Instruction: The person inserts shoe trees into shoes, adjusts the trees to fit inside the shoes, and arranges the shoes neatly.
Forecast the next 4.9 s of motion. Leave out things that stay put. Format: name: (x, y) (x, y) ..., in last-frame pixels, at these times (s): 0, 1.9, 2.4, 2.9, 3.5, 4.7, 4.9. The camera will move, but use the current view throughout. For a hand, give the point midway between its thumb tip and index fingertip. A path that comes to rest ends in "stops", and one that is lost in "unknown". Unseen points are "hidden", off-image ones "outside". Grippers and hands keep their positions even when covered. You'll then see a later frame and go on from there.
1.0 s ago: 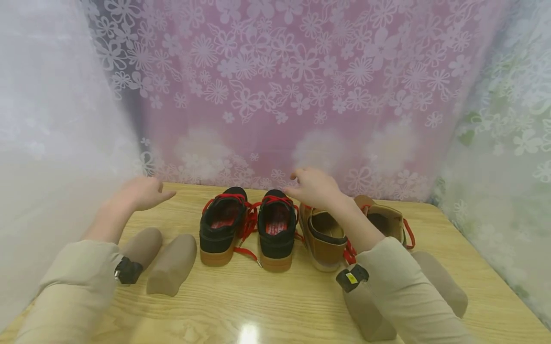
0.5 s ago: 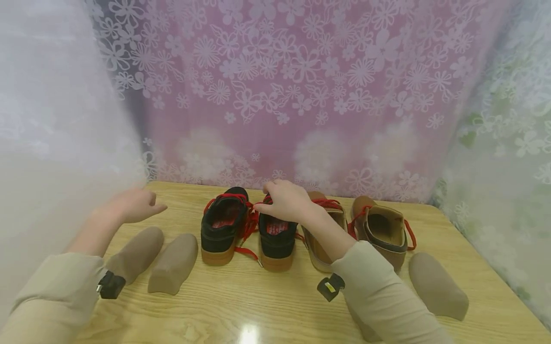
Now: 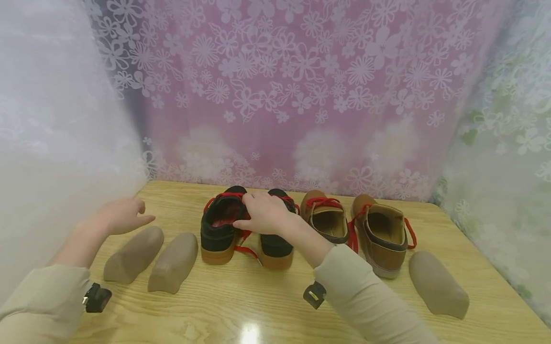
beige shoe tree: (134, 255) hidden hidden (148, 245) (161, 227) (172, 205) (178, 202)
right hand: (246, 214) (239, 235) stops

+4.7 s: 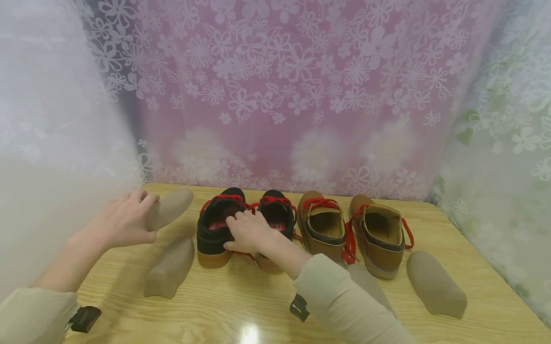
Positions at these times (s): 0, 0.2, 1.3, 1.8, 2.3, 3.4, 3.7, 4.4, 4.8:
beige shoe tree: (165, 210) (172, 207) (183, 204) (192, 210) (200, 216) (210, 221) (212, 220) stops
left hand: (164, 217) (168, 215) (177, 208) (186, 214) (196, 219) (208, 222) (211, 221) (216, 216) (218, 217)

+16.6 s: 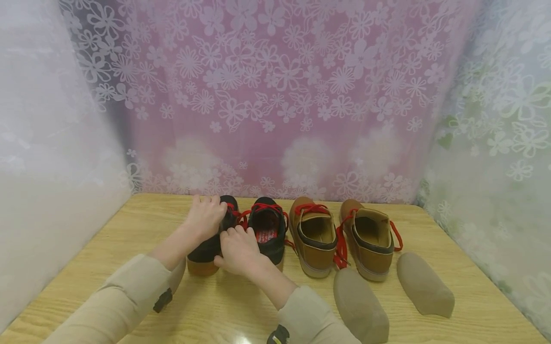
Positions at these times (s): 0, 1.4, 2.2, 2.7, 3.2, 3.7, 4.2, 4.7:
beige shoe tree: (176, 278) (176, 278) (176, 278) (176, 278) (176, 278) (165, 272) stops
left hand: (226, 214) (221, 214) (211, 232) (197, 246) (188, 261) (178, 276) (174, 287) (171, 290)
right hand: (227, 250) (238, 236) (270, 231) (282, 235) (286, 239) (285, 240) stops

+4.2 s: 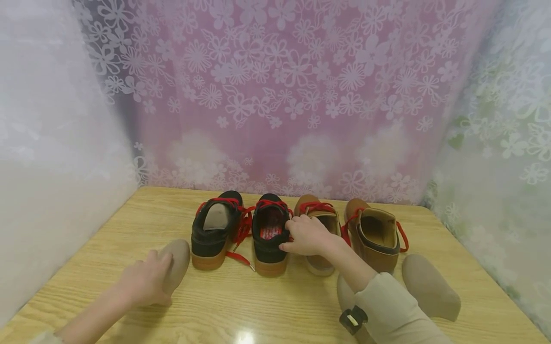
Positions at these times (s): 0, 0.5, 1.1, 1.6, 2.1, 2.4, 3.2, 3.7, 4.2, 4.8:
beige shoe tree: (171, 267) (173, 264) (176, 260) (175, 251) (167, 243) (162, 235) (178, 221) (189, 214) (201, 211) (212, 214)
left hand: (178, 281) (176, 283) (174, 279) (169, 262) (164, 251) (159, 244) (173, 225) (184, 218) (193, 216) (206, 218)

